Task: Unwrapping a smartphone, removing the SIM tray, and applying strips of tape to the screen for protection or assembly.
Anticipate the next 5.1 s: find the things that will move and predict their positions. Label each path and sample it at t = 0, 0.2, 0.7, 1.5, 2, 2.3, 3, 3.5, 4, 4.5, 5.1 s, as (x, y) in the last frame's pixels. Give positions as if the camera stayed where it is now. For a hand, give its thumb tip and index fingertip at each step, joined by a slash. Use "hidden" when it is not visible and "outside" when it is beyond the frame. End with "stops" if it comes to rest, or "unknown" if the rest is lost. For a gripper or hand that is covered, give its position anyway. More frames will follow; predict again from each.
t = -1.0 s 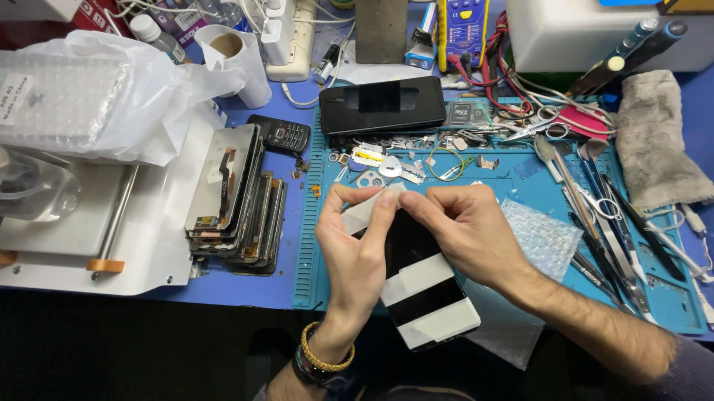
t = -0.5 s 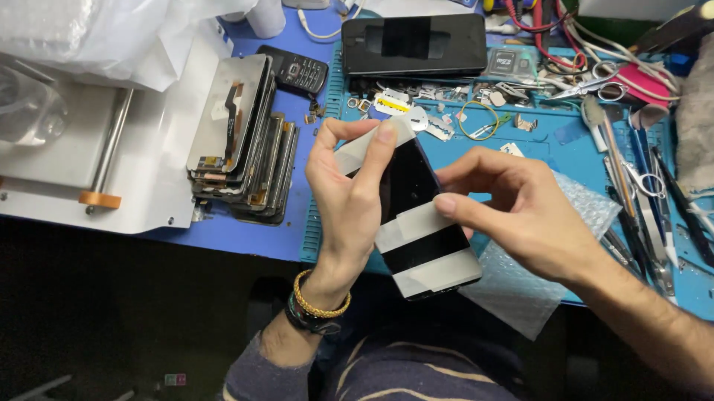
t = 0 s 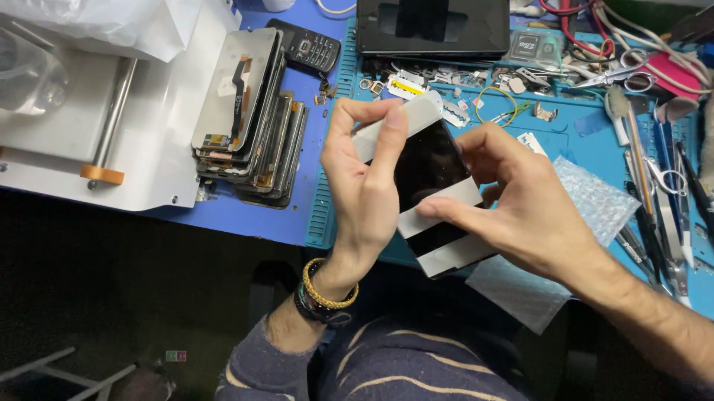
black smartphone with white tape strips: (424, 187) (422, 193) (419, 193) (423, 195) (425, 196) (424, 197) (423, 196) (432, 197) stops
left hand: (396, 116)/(393, 123) (400, 117)/(396, 120) (413, 111)/(405, 119) (415, 112)/(409, 115) (416, 113)/(410, 113) (415, 114)/(408, 114) (412, 115)/(408, 117) (410, 121)/(391, 89) (410, 121)/(382, 87) stops
right hand: (436, 177)/(452, 172) (440, 183)/(436, 171) (445, 190)/(435, 176) (445, 190)/(435, 168) (447, 191)/(435, 170) (446, 192)/(434, 170) (447, 195)/(436, 166) (442, 142)/(468, 157) (448, 152)/(460, 144) (449, 151)/(461, 141) (454, 150)/(464, 139)

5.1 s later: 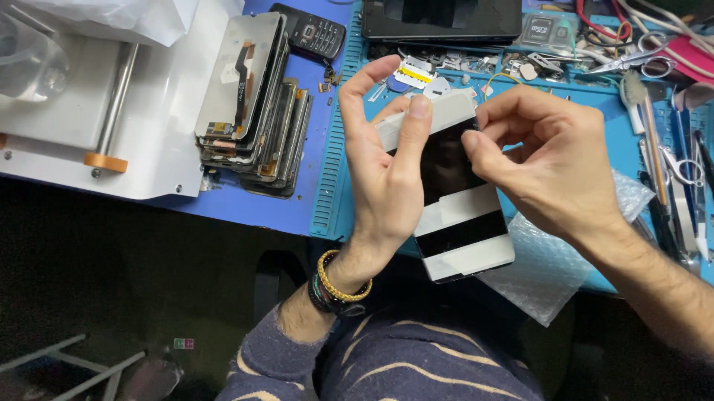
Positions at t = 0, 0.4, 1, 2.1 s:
left hand: (425, 106)/(395, 71) (410, 98)/(383, 64) (412, 106)/(386, 77) (414, 109)/(380, 80)
right hand: (464, 139)/(475, 128) (488, 132)/(474, 121) (467, 140)/(468, 138) (478, 138)/(473, 121)

